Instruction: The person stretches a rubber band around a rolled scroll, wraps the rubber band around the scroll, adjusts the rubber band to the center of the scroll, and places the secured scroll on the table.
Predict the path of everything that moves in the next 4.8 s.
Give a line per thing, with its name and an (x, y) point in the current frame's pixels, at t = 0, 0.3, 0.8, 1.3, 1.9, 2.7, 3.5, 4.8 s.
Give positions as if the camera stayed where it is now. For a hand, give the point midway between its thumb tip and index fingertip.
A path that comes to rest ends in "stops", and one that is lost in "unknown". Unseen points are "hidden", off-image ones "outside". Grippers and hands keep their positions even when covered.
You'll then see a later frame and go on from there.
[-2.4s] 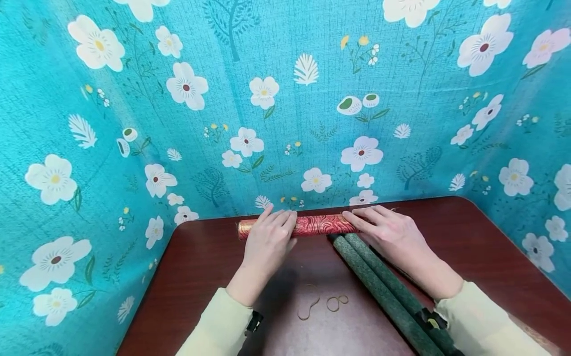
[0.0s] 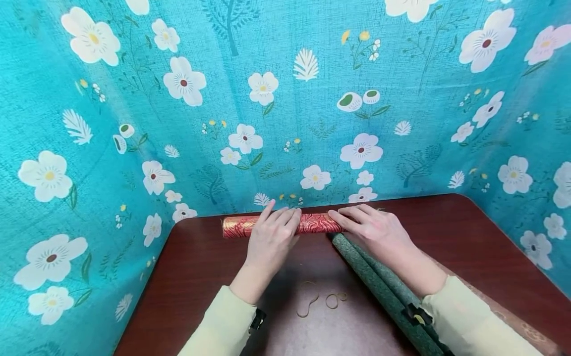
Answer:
red and gold patterned scroll: (302, 223) (304, 223) (307, 223) (304, 222) (307, 222) (308, 220) (302, 218) (291, 215)
left hand: (307, 224) (307, 223) (307, 223) (315, 222) (310, 223) (313, 220) (306, 222) (279, 252)
right hand: (340, 220) (342, 219) (346, 216) (342, 215) (345, 214) (345, 213) (338, 216) (321, 215)

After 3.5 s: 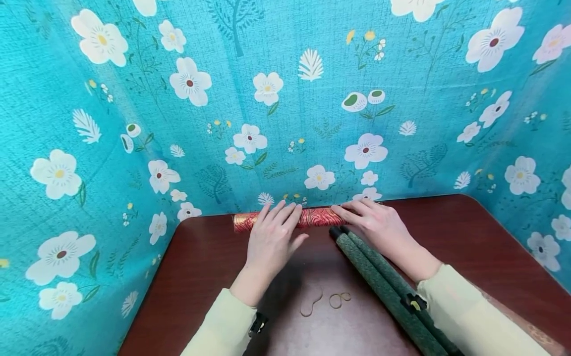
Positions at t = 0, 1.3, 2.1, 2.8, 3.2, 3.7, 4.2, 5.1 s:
red and gold patterned scroll: (306, 218) (294, 215) (296, 218) stops
left hand: (310, 222) (283, 251) unknown
right hand: (342, 216) (325, 215) (326, 216) (338, 216) (351, 228) (360, 248) (363, 264) (362, 271)

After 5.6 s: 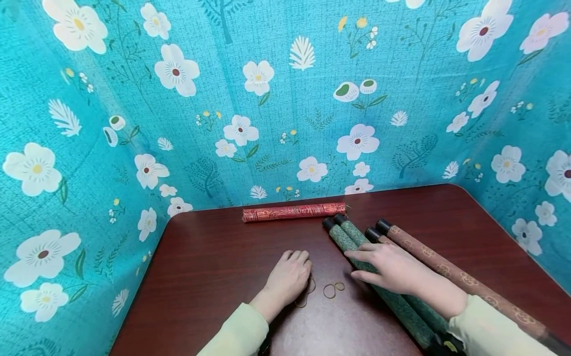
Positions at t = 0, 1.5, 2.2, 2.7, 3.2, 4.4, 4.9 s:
large tan rubber band: (308, 290) (317, 240) (319, 239) (320, 236) (317, 236) (307, 235) (299, 230)
left hand: (311, 270) (313, 234) (315, 242) (321, 248) (313, 249) (317, 229) (309, 229)
right hand: (353, 264) (326, 247) (329, 238) (333, 236) (333, 231) (333, 242) (366, 253)

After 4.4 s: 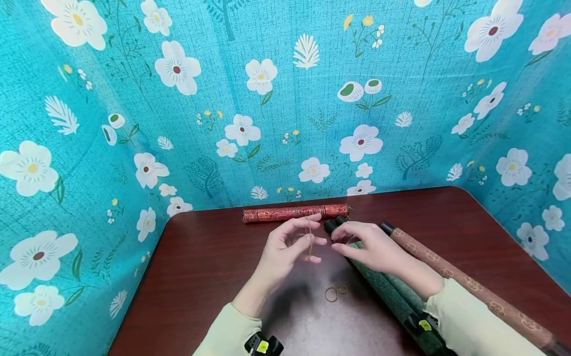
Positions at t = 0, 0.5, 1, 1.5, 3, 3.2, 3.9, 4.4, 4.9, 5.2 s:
green double-rolled scroll with dark end caps: (381, 278) (381, 278) (381, 278) (378, 275) (379, 237) (376, 237) (366, 239) (363, 241) (361, 241) (362, 236)
large tan rubber band: (310, 238) (302, 233) (301, 235) (300, 237) (280, 231) (278, 229) (288, 229) (291, 232) (287, 234) (287, 225)
left hand: (320, 232) (312, 231) (313, 235) (312, 237) (290, 230) (288, 227) (296, 227) (300, 233) (296, 231) (291, 226)
right hand: (337, 244) (370, 256) (383, 278) (387, 281) (394, 240) (392, 239) (382, 243) (381, 245) (379, 245) (379, 241)

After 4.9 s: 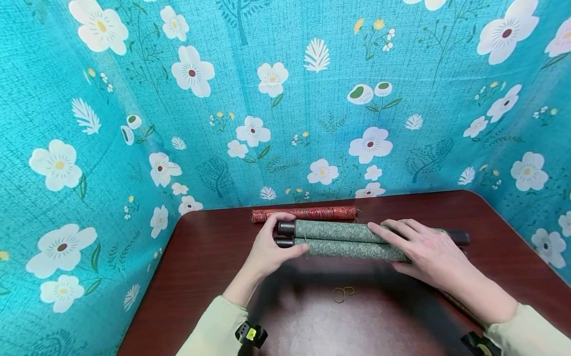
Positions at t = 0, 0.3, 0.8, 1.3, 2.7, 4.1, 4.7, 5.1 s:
green double-rolled scroll with dark end caps: (369, 241) (370, 236) (366, 231) (362, 227) (364, 211) (355, 223) (357, 226) (358, 228)
large tan rubber band: (295, 233) (296, 225) (295, 221) (311, 219) (313, 225) (285, 209) (282, 218) (282, 222)
left hand: (304, 231) (300, 226) (308, 229) (329, 245) (303, 233) (291, 208) (289, 216) (294, 222)
right hand: (387, 247) (387, 243) (380, 238) (376, 234) (378, 216) (370, 230) (375, 232) (379, 235)

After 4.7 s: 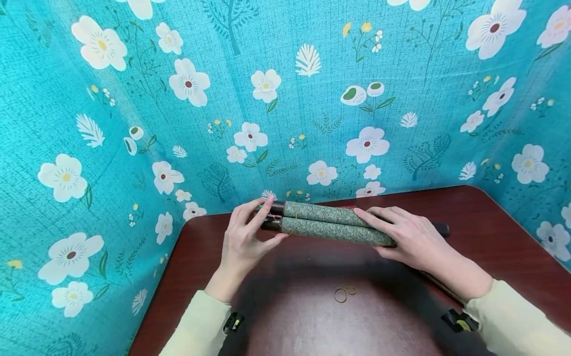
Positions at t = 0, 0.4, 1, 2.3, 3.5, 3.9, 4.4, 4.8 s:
green double-rolled scroll with dark end caps: (352, 225) (354, 227) (353, 235) (351, 242) (350, 230) stops
large tan rubber band: (277, 220) (278, 224) (287, 234) (282, 248) (287, 234) (287, 234) (284, 234) (289, 234)
left hand: (285, 217) (290, 223) (300, 235) (289, 245) (292, 232) (294, 232) (290, 236) (298, 234)
right hand: (371, 231) (374, 234) (374, 240) (367, 245) (366, 237) (361, 236) stops

